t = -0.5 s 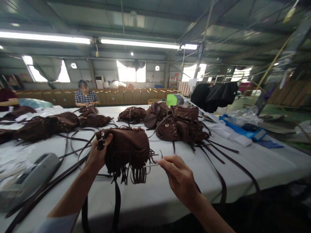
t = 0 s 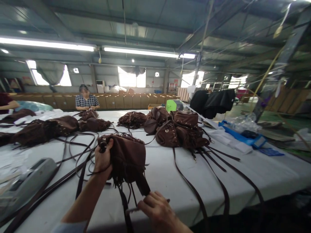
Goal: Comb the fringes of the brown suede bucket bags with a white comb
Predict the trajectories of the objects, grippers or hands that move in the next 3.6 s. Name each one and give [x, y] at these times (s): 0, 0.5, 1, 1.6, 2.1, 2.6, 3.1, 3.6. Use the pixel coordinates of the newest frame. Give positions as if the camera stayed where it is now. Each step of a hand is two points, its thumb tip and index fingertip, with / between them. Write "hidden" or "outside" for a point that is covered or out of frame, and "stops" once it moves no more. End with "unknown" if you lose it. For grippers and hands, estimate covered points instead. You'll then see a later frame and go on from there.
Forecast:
brown suede fringed bucket bag: [126, 157] [117, 140] [130, 147] [130, 170] [121, 156] [122, 155] [133, 159] [131, 158]
white comb: [135, 210] [139, 193] [144, 176] [143, 206] [148, 201] [168, 177] [147, 178] [137, 194]
left hand: [115, 138]/[112, 139] [105, 126]/[102, 125] [114, 133]/[113, 131] [118, 152]/[116, 155] [110, 144]/[111, 147] [113, 141]/[109, 140] [118, 142]/[121, 141] [116, 140]/[121, 139]

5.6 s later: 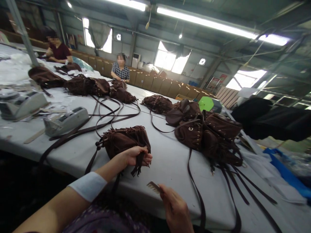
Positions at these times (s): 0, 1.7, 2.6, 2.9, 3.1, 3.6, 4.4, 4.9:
brown suede fringed bucket bag: [124, 142] [117, 141] [113, 149] [114, 155] [112, 161] [117, 161] [108, 139] [111, 147]
white comb: [155, 188] [155, 200] [128, 166] [122, 181] [121, 187] [127, 189] [146, 194] [143, 156]
left hand: [150, 150]/[147, 153] [146, 147]/[149, 150] [135, 175]/[134, 184] [138, 187]/[135, 199] [129, 193]/[123, 221] [135, 168]/[142, 188] [134, 133]/[132, 139] [138, 140]/[136, 147]
right hand: [164, 195]/[158, 185] [165, 199]/[159, 189] [134, 172]/[128, 162] [125, 196]/[123, 177] [125, 193]/[123, 186] [128, 196]/[125, 187] [147, 200]/[144, 194] [143, 155]/[140, 158]

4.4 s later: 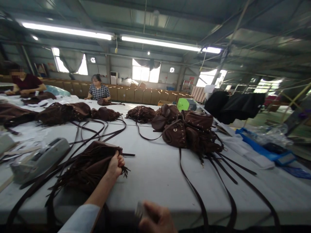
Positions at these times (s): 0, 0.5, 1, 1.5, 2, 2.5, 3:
brown suede fringed bucket bag: [91, 166] [96, 173] [93, 178] [84, 178] [84, 178] [93, 177] [96, 178]
white comb: [141, 210] [133, 171] [130, 175] [162, 168] [126, 172] [146, 174] [143, 173]
left hand: [120, 150]/[119, 157] [125, 156]/[124, 164] [119, 159]/[120, 166] [107, 156]/[110, 164] [112, 158]/[114, 164] [132, 185]/[129, 180] [109, 158]/[108, 155]
right hand: [142, 216]/[140, 212] [132, 170]/[131, 174] [135, 181]/[133, 174] [153, 169]/[156, 168] [127, 179]/[124, 178] [147, 176]/[143, 174] [145, 182]/[144, 172]

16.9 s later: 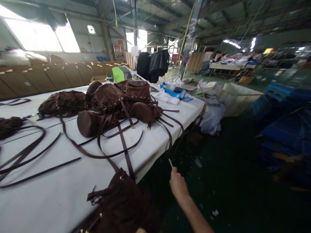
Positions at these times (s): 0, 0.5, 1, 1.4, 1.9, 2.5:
brown suede fringed bucket bag: [121, 207] [119, 203] [121, 205] [119, 200] [122, 202] [122, 199]
white comb: [171, 164] [147, 226] [149, 188] [147, 177] [154, 177] [158, 176]
left hand: [159, 228]/[158, 229] [153, 175]/[151, 186] [178, 215]/[177, 224] [149, 201]/[142, 174] [162, 205]/[159, 216] [156, 197]/[162, 202]
right hand: [175, 177]/[171, 171] [161, 223]/[153, 223] [156, 197]/[148, 185] [152, 200]/[149, 180] [164, 184]/[157, 170] [159, 182]/[156, 181]

